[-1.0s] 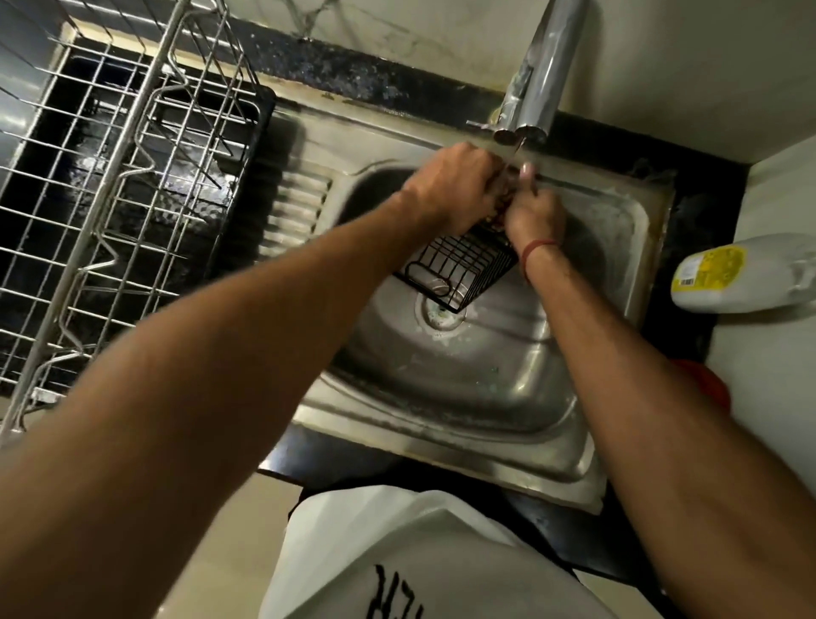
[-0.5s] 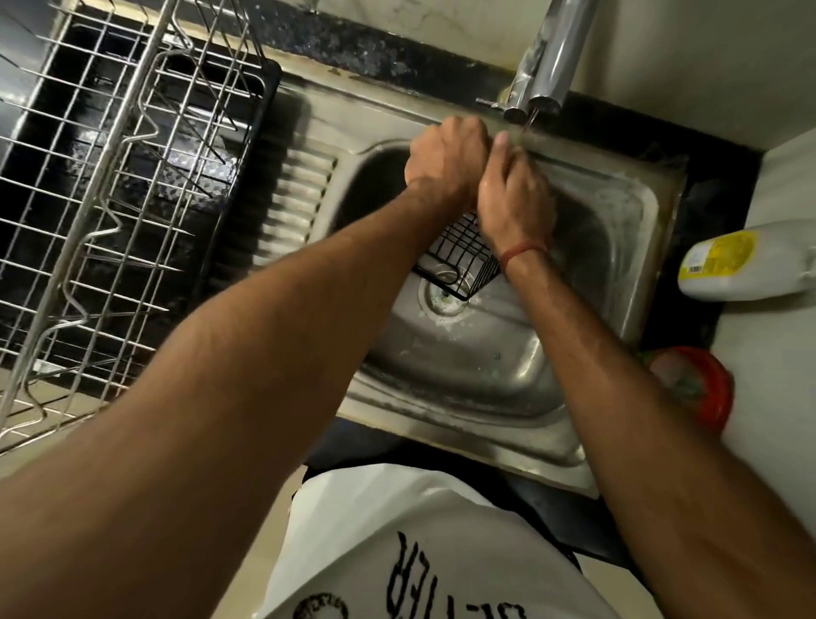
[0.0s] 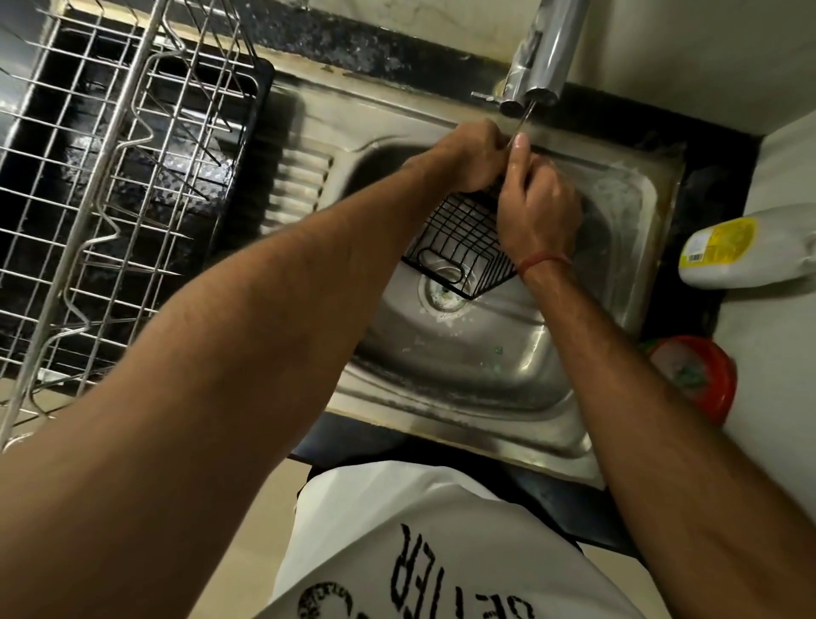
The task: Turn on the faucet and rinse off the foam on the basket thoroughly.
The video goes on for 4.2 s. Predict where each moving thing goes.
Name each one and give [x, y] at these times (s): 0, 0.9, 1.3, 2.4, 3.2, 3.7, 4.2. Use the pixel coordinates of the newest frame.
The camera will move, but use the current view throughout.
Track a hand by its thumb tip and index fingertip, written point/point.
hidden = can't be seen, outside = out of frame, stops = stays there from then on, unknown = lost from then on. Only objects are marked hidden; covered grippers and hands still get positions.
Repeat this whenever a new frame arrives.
black wire basket: [467, 237] [478, 236] [460, 255] [459, 278] [457, 285] stops
chrome faucet lever: [486, 97] [486, 97] [486, 97] [486, 97] [486, 97] [491, 92] [511, 94]
left hand: [521, 145]/[511, 172] [437, 195]/[394, 224] [407, 209]/[379, 230] [419, 296]/[419, 267] [424, 241]/[416, 204] [474, 137]/[478, 105] [487, 157]/[514, 91]
right hand: [527, 141]/[508, 175] [581, 186]/[547, 211] [564, 197]/[520, 226] [496, 340]/[520, 305] [508, 257]/[538, 218] [553, 152]/[574, 107] [558, 170]/[582, 102]

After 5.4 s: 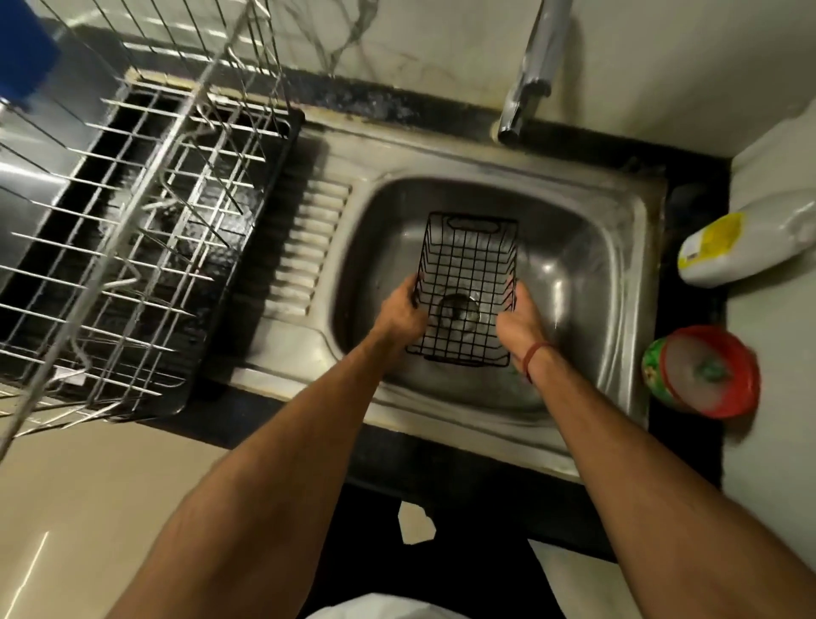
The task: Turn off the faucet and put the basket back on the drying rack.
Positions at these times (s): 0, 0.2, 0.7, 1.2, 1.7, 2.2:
black wire basket: [465, 290] [461, 274] [340, 183] outside outside outside
left hand: [420, 315]/[422, 278] [416, 297]/[427, 264] [218, 199]/[265, 147] outside outside outside
right hand: [507, 328]/[515, 277] [513, 315]/[517, 259] [448, 208]/[472, 130] outside [17, 113]/outside [103, 243]/[133, 164]

